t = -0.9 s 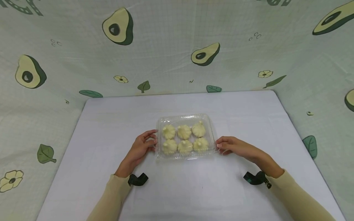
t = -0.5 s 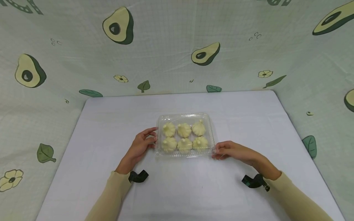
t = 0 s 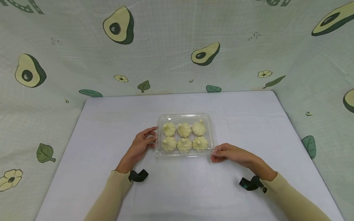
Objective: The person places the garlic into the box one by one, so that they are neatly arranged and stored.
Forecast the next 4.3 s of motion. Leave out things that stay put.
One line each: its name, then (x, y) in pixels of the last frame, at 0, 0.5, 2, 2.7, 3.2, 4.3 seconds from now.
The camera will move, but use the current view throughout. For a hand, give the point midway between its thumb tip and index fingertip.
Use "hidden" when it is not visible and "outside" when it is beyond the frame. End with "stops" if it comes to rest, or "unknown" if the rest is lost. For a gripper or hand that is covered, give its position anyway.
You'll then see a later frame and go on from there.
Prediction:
left hand: (157, 133) (157, 138) (161, 160) stops

